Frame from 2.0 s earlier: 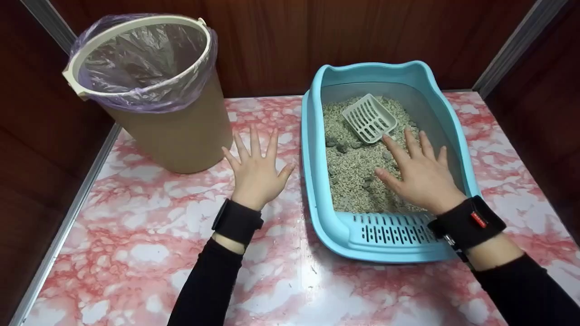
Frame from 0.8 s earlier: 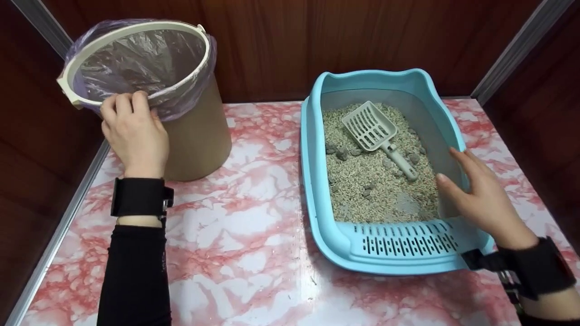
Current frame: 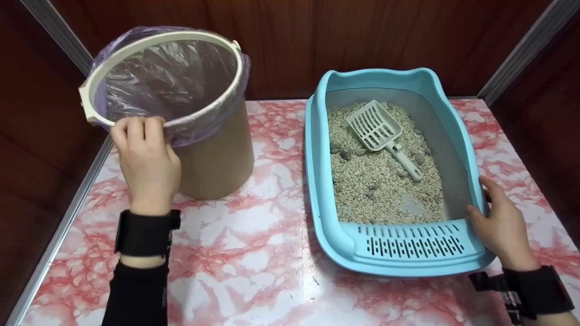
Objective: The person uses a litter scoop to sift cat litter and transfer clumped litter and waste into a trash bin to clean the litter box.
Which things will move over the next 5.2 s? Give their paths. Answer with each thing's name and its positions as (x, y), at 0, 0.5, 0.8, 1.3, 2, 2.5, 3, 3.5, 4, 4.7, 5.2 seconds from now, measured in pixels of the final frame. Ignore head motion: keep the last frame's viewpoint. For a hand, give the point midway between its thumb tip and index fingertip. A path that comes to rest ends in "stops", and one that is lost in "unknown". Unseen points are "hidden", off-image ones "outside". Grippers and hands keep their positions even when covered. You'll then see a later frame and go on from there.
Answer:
beige trash bin with purple liner: (174, 112) (221, 136) (233, 147) (236, 155) (239, 137) stops
pale slotted litter scoop: (381, 132) (381, 132) (381, 132) (381, 132) (381, 132) (381, 132) (380, 132) (379, 131) (392, 119) (424, 183) (398, 165)
left hand: (165, 127) (192, 173) (200, 193) (199, 205) (205, 177) (208, 179) stops
right hand: (481, 187) (482, 188) (483, 188) (483, 188) (481, 186) (429, 136) (405, 156) (402, 149) (424, 128) (463, 178) (426, 169)

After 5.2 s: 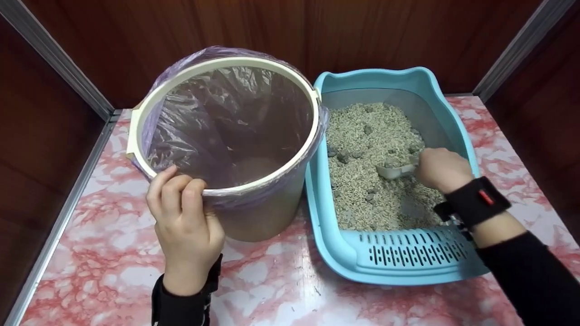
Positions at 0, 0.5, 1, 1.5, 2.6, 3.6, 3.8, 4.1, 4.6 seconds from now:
pale slotted litter scoop: (397, 168) (387, 153) (391, 145) (394, 125) (386, 127) (395, 125) (398, 122) (396, 122) (393, 124)
right hand: (426, 172) (406, 161) (412, 160) (416, 145) (407, 149) (414, 148) (419, 146) (419, 147) (411, 146)

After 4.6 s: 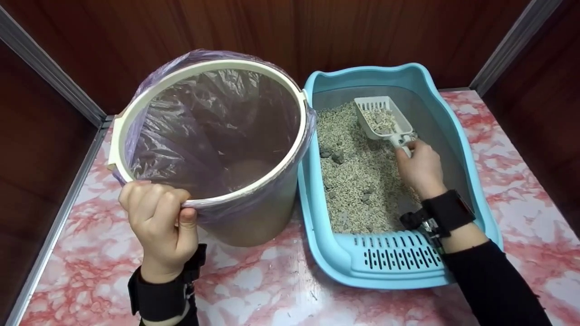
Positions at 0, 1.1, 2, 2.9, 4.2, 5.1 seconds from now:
pale slotted litter scoop: (387, 122) (379, 109) (383, 114) (377, 118) stops

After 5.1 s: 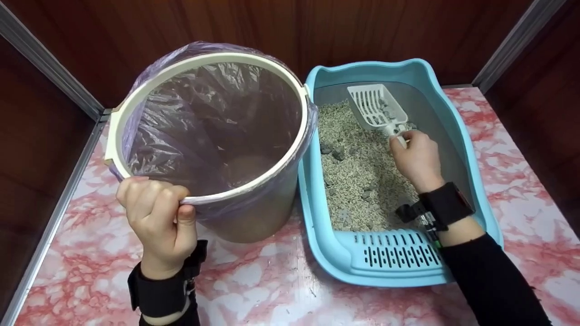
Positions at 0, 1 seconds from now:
pale slotted litter scoop: (381, 112) (276, 60)
right hand: (398, 137) (334, 81)

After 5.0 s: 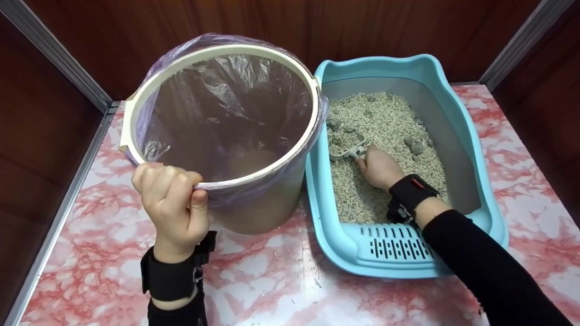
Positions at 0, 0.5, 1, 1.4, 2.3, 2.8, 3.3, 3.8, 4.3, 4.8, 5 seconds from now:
pale slotted litter scoop: (347, 145) (352, 133) (369, 110) (379, 105) (375, 111) (378, 113) (373, 119) (374, 117) (379, 112) (374, 118) (373, 118)
right hand: (366, 155) (374, 149) (392, 136) (398, 134) (397, 137) (395, 139) stops

